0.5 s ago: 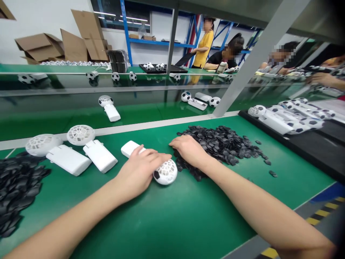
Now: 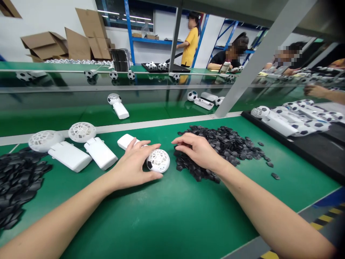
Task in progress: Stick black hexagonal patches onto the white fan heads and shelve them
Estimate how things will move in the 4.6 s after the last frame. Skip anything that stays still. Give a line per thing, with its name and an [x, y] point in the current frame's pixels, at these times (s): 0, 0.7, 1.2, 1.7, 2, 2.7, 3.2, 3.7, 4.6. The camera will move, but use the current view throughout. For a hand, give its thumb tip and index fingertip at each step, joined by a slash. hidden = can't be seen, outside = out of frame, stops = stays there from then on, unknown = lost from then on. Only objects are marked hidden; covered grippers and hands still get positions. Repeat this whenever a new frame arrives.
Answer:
left hand: [160, 175]/[161, 147] [163, 175]/[162, 149] [162, 176]/[162, 149] [165, 176]/[161, 150] [164, 173]/[161, 151] [162, 178]/[165, 156] [155, 179]/[166, 152] [162, 175]/[167, 155] [151, 167]/[154, 148]
right hand: [177, 146]/[172, 146] [165, 170]/[159, 169] [172, 162]/[167, 162] [163, 170]/[164, 171] [162, 171]/[168, 160] [180, 143]/[179, 145] [166, 169]/[164, 173] [161, 170]/[166, 167] [181, 147]/[178, 149]

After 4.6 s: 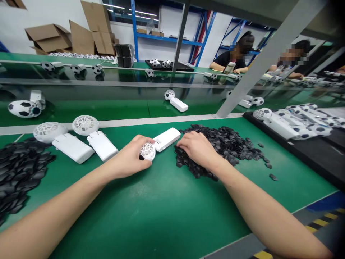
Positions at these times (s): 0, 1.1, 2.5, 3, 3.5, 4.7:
white handheld fan with soccer-ball head: [154, 147] [148, 149] [125, 94] stops
white handheld fan with soccer-ball head: [94, 136] [94, 136] [97, 144] [146, 143] [151, 151] [151, 150]
black hexagonal patch: hidden hidden hidden hidden [172, 143] [155, 158]
left hand: [151, 162]/[155, 144] [150, 162]/[156, 147] [115, 121]/[106, 103] [153, 151]/[149, 125] [164, 161]/[157, 138] [160, 161]/[157, 142]
right hand: [181, 144]/[178, 146] [155, 157]/[153, 159] [182, 142]/[181, 139] [185, 141]/[180, 143] [174, 143]/[173, 145] [157, 158]/[157, 141]

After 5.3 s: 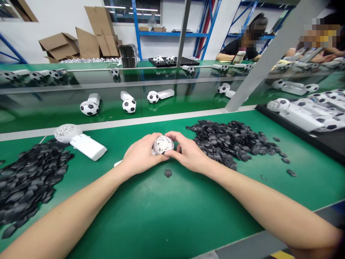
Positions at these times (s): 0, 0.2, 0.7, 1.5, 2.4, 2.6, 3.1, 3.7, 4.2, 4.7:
black hexagonal patch: [168, 173] [168, 173] [169, 157] [165, 155] hidden hidden hidden hidden hidden hidden
black hexagonal patch: [163, 153] [160, 152] [154, 153] [155, 155] hidden hidden hidden hidden hidden hidden
left hand: [168, 156]/[164, 138] [158, 154]/[161, 135] [149, 149]/[164, 136] [172, 162]/[166, 140] [162, 162]/[166, 141] [159, 162]/[167, 142] [166, 173]/[175, 146] [166, 166]/[172, 141] [160, 156]/[161, 136] [156, 158]/[164, 140]
right hand: [167, 151]/[167, 138] [168, 163]/[173, 157] [171, 160]/[168, 160] [167, 156]/[164, 151] [179, 156]/[178, 155] [182, 150]/[177, 152] [170, 162]/[172, 163] [173, 146]/[176, 147] [183, 143]/[181, 145] [175, 147]/[173, 146]

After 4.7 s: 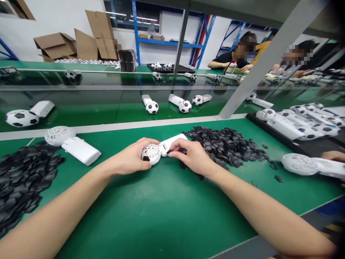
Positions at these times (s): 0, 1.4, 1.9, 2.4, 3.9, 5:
white handheld fan with soccer-ball head: [158, 151] hidden [208, 103] stops
white handheld fan with soccer-ball head: [310, 165] [306, 163] [271, 220] [174, 147] [161, 151] [160, 151]
right hand: [171, 153]/[169, 152] [286, 164]/[294, 156] outside/[254, 208] [279, 178]/[269, 175] [168, 156]/[168, 143] [182, 148]/[178, 148]

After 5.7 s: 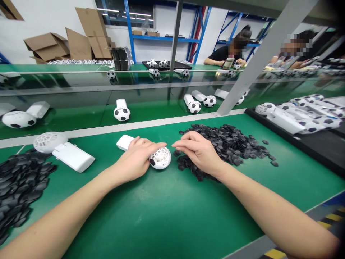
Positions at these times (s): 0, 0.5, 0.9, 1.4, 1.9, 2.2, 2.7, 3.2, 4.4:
white handheld fan with soccer-ball head: [154, 155] [155, 155] [154, 155] [146, 167] [145, 161] [146, 155] [149, 155] stops
black hexagonal patch: hidden [173, 157] [171, 157] [137, 139] [141, 139] [161, 143] [158, 166] hidden hidden
left hand: [144, 159]/[166, 146] [160, 169]/[170, 146] [161, 169]/[170, 147] [146, 181]/[161, 164] [141, 179]/[160, 158] [156, 175]/[161, 155] [161, 173]/[162, 158] [156, 175]/[159, 151] [163, 170]/[157, 147]
right hand: [179, 147]/[172, 147] [174, 158]/[176, 158] [175, 157]/[172, 159] [151, 138]/[148, 138] [144, 140]/[142, 140] [165, 143]/[163, 145] [160, 166]/[161, 168] [172, 155]/[175, 150] [160, 166]/[163, 166]

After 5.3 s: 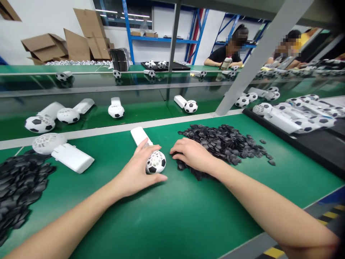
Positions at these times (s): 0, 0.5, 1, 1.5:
left hand: [164, 177]/[160, 147] [155, 179]/[164, 155] [157, 178]/[161, 151] [156, 174]/[161, 155]
right hand: [174, 157]/[171, 156] [171, 157]/[166, 157] [170, 161]/[163, 168] [157, 166]/[156, 170]

